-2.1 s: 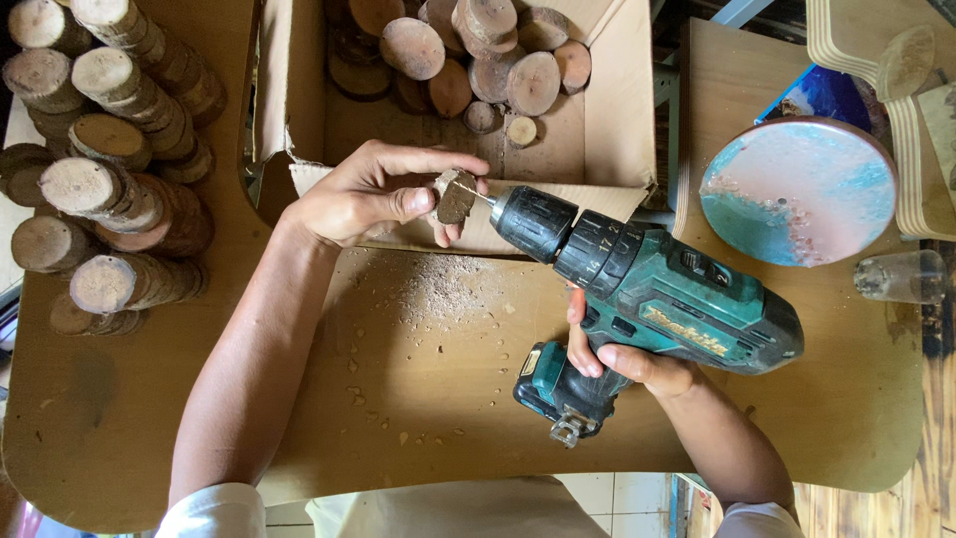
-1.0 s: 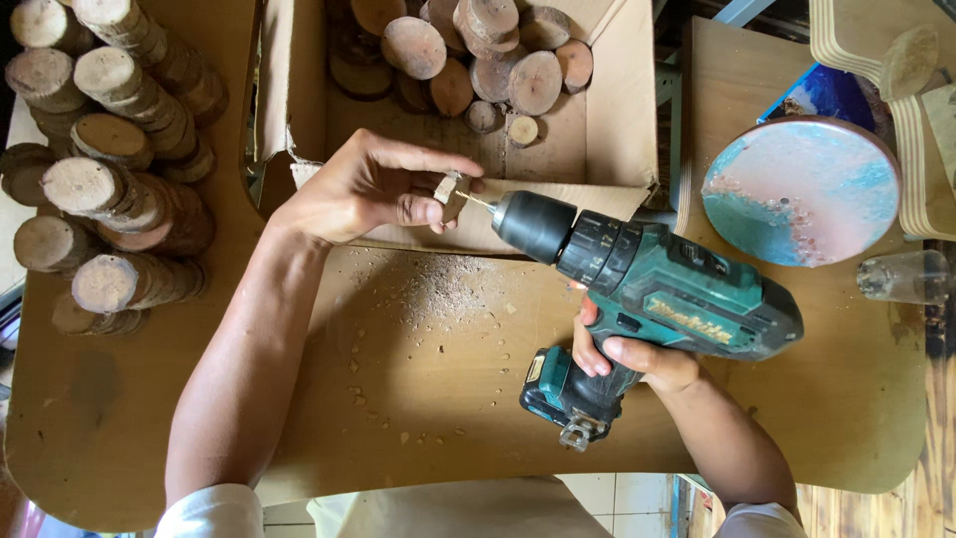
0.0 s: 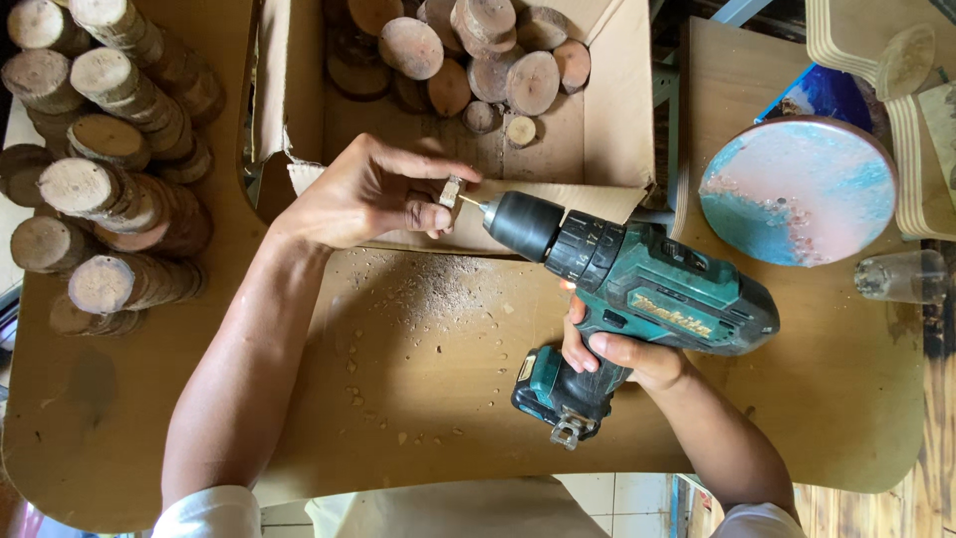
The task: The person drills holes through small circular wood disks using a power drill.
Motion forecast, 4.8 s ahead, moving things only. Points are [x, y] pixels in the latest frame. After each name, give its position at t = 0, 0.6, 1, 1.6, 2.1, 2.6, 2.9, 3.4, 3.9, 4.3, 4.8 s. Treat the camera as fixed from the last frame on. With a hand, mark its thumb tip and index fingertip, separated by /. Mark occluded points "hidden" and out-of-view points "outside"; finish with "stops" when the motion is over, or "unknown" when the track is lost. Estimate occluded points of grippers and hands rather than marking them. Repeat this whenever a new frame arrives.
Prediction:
teal cordless power drill: [645, 288] [637, 291] [638, 293] [648, 300] [665, 314] [621, 300] [583, 288] [573, 289] [570, 287] [575, 286] [583, 284]
small bark-edged wood disk: [451, 193] [464, 206] [459, 206] [451, 204] [406, 188] [453, 185] [383, 282] outside [44, 310] [51, 310] [60, 310]
left hand: [446, 224]/[475, 177] [457, 236]/[491, 187] [450, 235]/[482, 186] [439, 232]/[471, 181] [372, 201]/[436, 143] [440, 217]/[462, 157] [394, 312]/[393, 243] [32, 345]/outside [97, 315]/[7, 274] [31, 285]/outside [502, 163]/[510, 135]
right hand: [597, 348]/[571, 324] [589, 350]/[566, 326] [591, 353]/[566, 330] [596, 363]/[571, 337] [621, 372]/[586, 335] [611, 353]/[565, 324] [587, 334]/[547, 310] [580, 333]/[541, 310] [578, 332]/[539, 313] [586, 338]/[537, 316] [595, 333]/[541, 316]

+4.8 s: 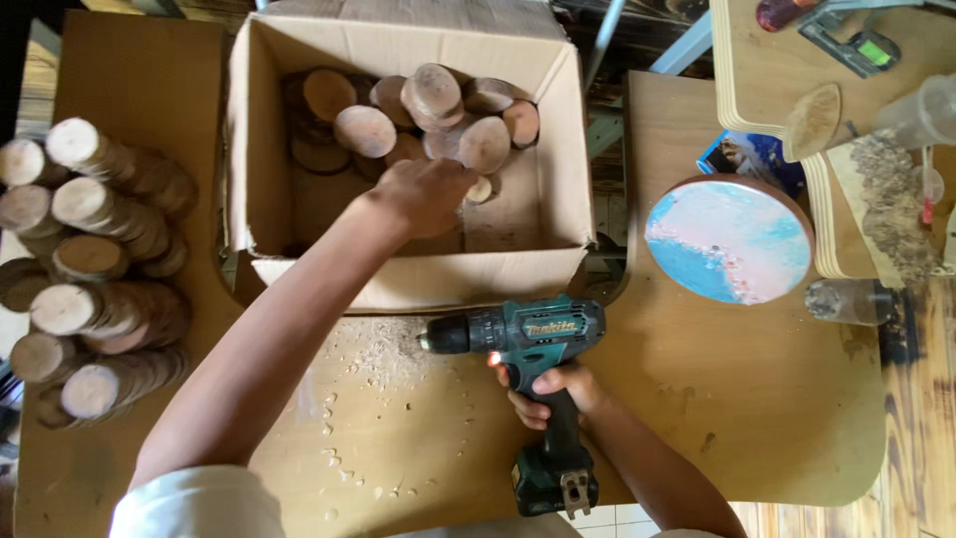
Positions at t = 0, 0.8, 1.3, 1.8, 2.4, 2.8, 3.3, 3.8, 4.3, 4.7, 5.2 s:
teal cordless power drill: [535, 341] [534, 341] [534, 343] [555, 357] [590, 368] [586, 368] [587, 377] [587, 378] [584, 376] [564, 363] [561, 351]
small wood disk with one dark face: [478, 190] [479, 203] [404, 282] [388, 287] [393, 291] [393, 291] [386, 305] [387, 307] [385, 301] [374, 295] [379, 296]
left hand: [458, 227]/[465, 198] [462, 216]/[484, 179] [380, 284]/[419, 242] [376, 293]/[402, 252] [378, 299]/[404, 260] [379, 299]/[402, 264] [378, 314]/[401, 273] [383, 312]/[407, 272] [382, 313]/[400, 270] [376, 315]/[389, 268] [383, 318]/[393, 273]
right hand: [547, 388]/[499, 373] [546, 385]/[502, 378] [539, 389]/[496, 376] [552, 408]/[511, 381] [543, 426]/[513, 383] [541, 425]/[510, 385] [542, 435]/[511, 394] [540, 437]/[512, 396] [540, 433]/[511, 393] [537, 420]/[505, 382] [538, 408]/[511, 382]

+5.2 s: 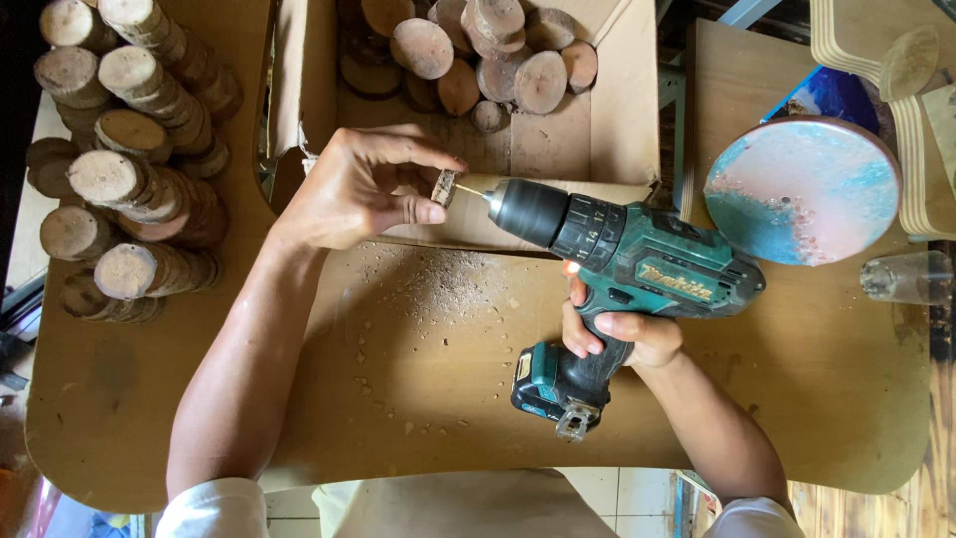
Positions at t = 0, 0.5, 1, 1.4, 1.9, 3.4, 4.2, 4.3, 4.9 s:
teal cordless power drill: [635, 266] [629, 264] [628, 266] [626, 271] [637, 285] [632, 264] [653, 286] [645, 292] [596, 291]
small wood disk with one dark face: [444, 188] [446, 189] [447, 192] [446, 194] [446, 198] [467, 198] [423, 171] [427, 175] [441, 255]
left hand: [443, 219]/[458, 169] [448, 219]/[462, 168] [445, 220]/[461, 171] [445, 224]/[461, 175] [441, 233]/[461, 185] [469, 224]/[480, 173] [393, 195]/[444, 134] [399, 200]/[451, 134] [444, 282]/[456, 228]
right hand: [604, 325]/[574, 299] [598, 325]/[570, 298] [595, 325]/[567, 299] [591, 329]/[565, 304] [591, 342]/[569, 317] [606, 333]/[572, 303] [643, 341]/[604, 299] [637, 346]/[595, 304] [600, 337]/[557, 310]

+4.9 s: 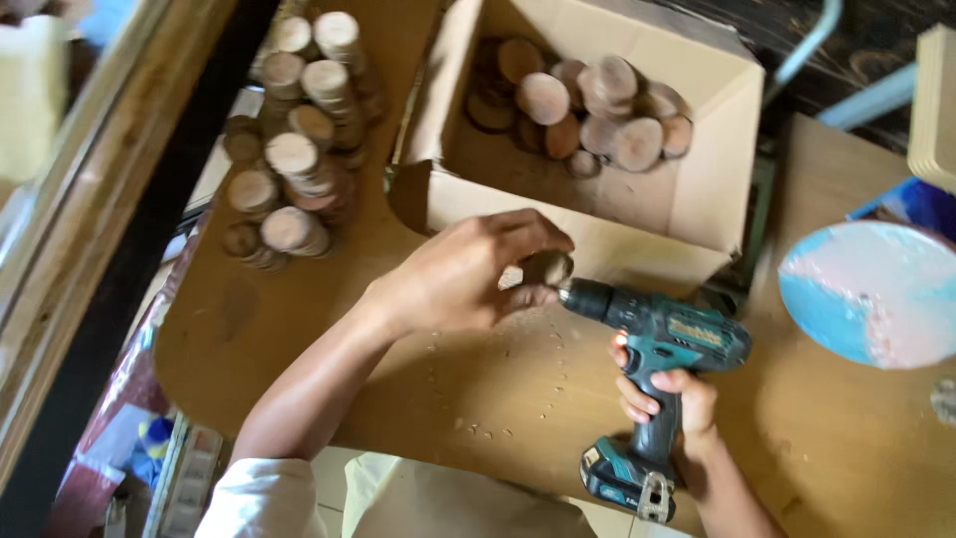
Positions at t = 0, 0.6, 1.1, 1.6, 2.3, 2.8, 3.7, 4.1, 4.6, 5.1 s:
teal cordless power drill: [665, 338] [657, 339] [659, 340] [661, 334] [649, 337] [653, 334] [664, 334] [724, 367] [730, 347] [733, 355]
small wood disk with one dark face: [547, 269] [221, 244] [228, 240] stops
small pale wood disk: [584, 163] [584, 163] [584, 163] [584, 163] [597, 159] [606, 156] [573, 201] [570, 197] [581, 195] [571, 217]
left hand: [547, 292]/[568, 249] [242, 256]/[201, 212] [262, 253]/[204, 209] [508, 230]/[518, 182] [576, 184]/[582, 174] [572, 179]/[590, 172] [556, 180]/[599, 172] [554, 188]/[596, 167] [560, 208]/[602, 164] [551, 211]/[587, 190]
right hand: [661, 381]/[621, 348] [655, 381]/[620, 349] [657, 381]/[619, 353] [656, 381]/[615, 351] [644, 384]/[609, 357] [652, 380]/[610, 359] [655, 374]/[611, 350] [675, 408]/[647, 360] [656, 381]/[640, 340] [662, 391]/[641, 351]

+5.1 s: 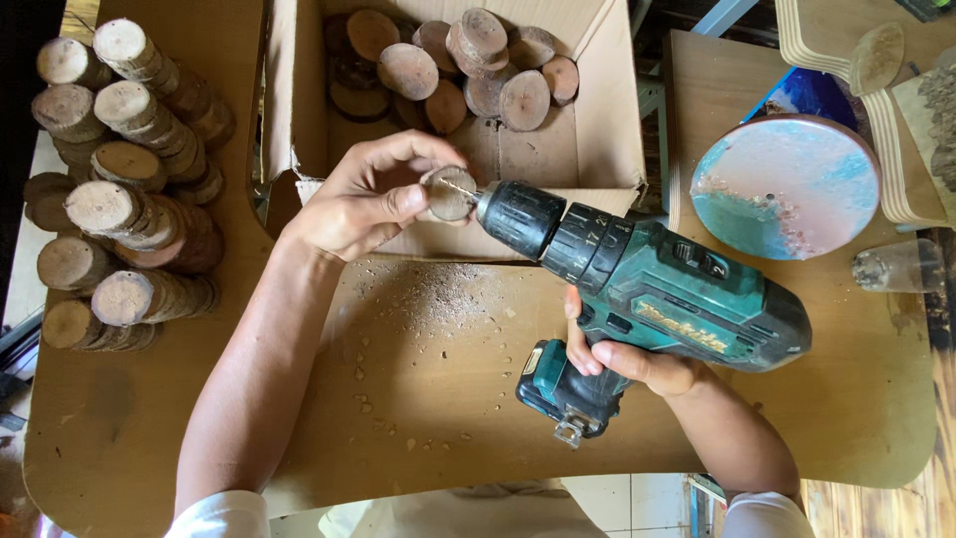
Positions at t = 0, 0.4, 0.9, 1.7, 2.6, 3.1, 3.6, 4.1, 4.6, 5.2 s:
teal cordless power drill: [654, 293] [660, 281] [661, 288] [671, 294] [659, 285] [616, 227] [610, 223] [605, 227] [600, 226] [595, 233]
small pale wood disk: [450, 193] [463, 175] [452, 172] [449, 184] [434, 187] [425, 182] [428, 192] [429, 197] [428, 199] [444, 209]
left hand: [424, 192]/[461, 158] [440, 195]/[475, 134] [429, 182]/[465, 129] [428, 201]/[461, 154] [422, 209]/[439, 156] [424, 224]/[425, 172] [429, 222]/[427, 176] [432, 224]/[430, 181] [427, 228]/[428, 186] [444, 237]/[448, 194]
right hand: [596, 350]/[567, 314] [599, 342]/[571, 304] [600, 350]/[571, 310] [607, 360]/[581, 318] [601, 348]/[570, 313] [606, 283]/[565, 253] [602, 277]/[574, 263] [600, 279]/[572, 264] [595, 281]/[568, 264] [589, 286]/[562, 273]

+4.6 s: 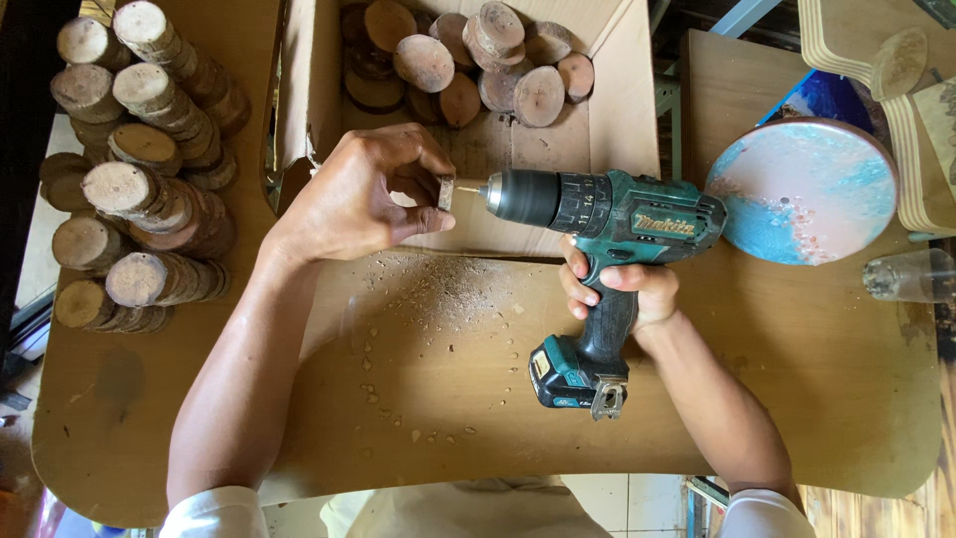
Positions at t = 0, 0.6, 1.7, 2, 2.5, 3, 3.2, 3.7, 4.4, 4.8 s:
teal cordless power drill: [617, 227] [611, 234] [660, 265] [632, 266] [611, 263] [602, 272] [602, 273] [607, 269] [610, 259] [606, 260]
small pale wood disk: [445, 194] [461, 204] [416, 198] [417, 201] [435, 228] [33, 307] [65, 304] [79, 300] stops
left hand: [444, 223]/[446, 181] [460, 232]/[466, 189] [380, 225]/[439, 165] [385, 224]/[438, 172] [441, 266]/[434, 217] [70, 333]/outside [94, 321]/[12, 286] [79, 342]/outside [426, 99]/[439, 32] [414, 78]/[420, 32]
right hand: [609, 282]/[583, 264] [604, 287]/[576, 273] [660, 312]/[619, 290] [637, 315]/[596, 298] [616, 310]/[575, 288] [611, 313]/[574, 290] [610, 313]/[576, 293] [613, 314]/[571, 293] [611, 305]/[571, 294] [608, 306]/[568, 301]

